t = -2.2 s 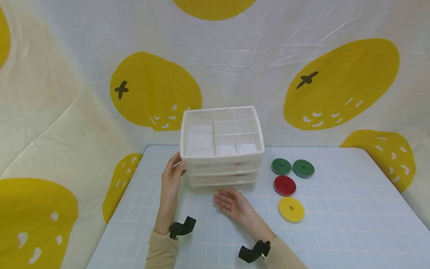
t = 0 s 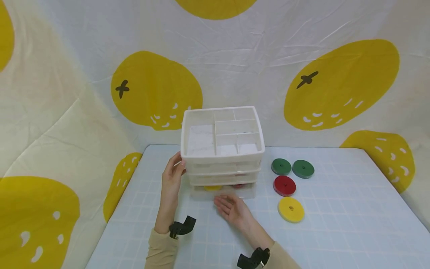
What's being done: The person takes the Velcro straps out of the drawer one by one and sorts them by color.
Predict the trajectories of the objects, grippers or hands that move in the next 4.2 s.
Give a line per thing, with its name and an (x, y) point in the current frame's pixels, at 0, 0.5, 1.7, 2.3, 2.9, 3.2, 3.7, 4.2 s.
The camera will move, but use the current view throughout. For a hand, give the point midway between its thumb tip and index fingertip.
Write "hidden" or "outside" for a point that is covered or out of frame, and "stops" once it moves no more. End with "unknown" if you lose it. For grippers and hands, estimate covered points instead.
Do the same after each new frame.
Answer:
translucent plastic drawer: (224, 191) (224, 195) (224, 202) (226, 205) stops
right hand: (223, 197) (224, 204) (223, 220) (223, 225) (224, 227) (225, 228) (227, 237) (231, 236)

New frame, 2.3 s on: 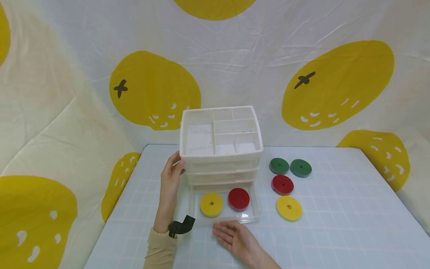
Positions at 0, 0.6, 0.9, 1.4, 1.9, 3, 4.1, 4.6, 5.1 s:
right hand: (222, 224) (222, 226) (223, 227) (226, 235) (230, 235) (236, 205) (233, 205) (233, 207) (235, 204)

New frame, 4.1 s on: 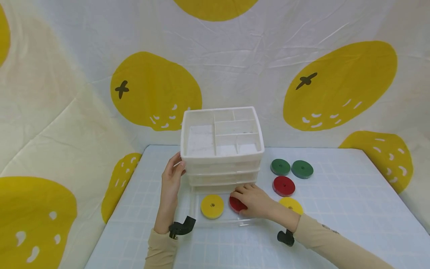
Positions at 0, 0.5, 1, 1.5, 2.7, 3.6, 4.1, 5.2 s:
red Velcro strap roll: (239, 202) (238, 203) (241, 198) (253, 196) (300, 188) (307, 188) stops
right hand: (234, 206) (233, 208) (236, 205) (249, 203) (298, 191) (306, 188) stops

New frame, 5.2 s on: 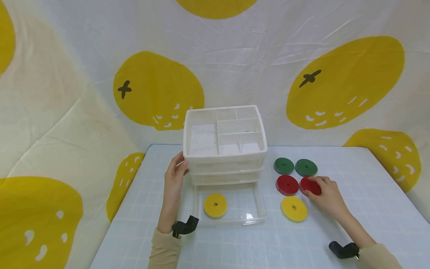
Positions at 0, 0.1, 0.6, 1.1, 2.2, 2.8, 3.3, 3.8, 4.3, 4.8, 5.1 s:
right hand: (309, 189) (307, 188) (292, 190) (271, 195) (227, 201) (215, 206) (211, 209) (210, 209) (211, 210) (214, 210) (216, 209)

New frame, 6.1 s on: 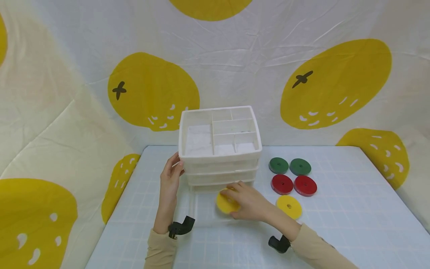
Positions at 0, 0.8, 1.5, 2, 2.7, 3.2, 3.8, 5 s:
yellow Velcro strap roll: (228, 202) (252, 197) (276, 198) (293, 199) (315, 205) stops
right hand: (224, 206) (247, 203) (273, 203) (291, 202) (312, 207) (313, 210) (311, 211) (301, 212)

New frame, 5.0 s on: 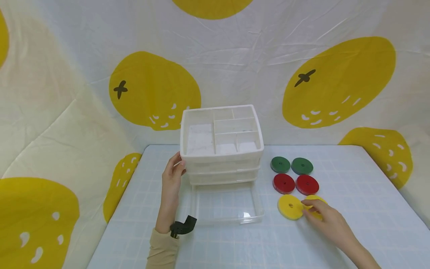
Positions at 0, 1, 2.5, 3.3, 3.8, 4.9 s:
translucent plastic drawer: (226, 204) (226, 204) (226, 204) (226, 202) (224, 199) (223, 191)
right hand: (303, 211) (261, 231) (226, 226) (224, 222) (221, 214) (221, 197)

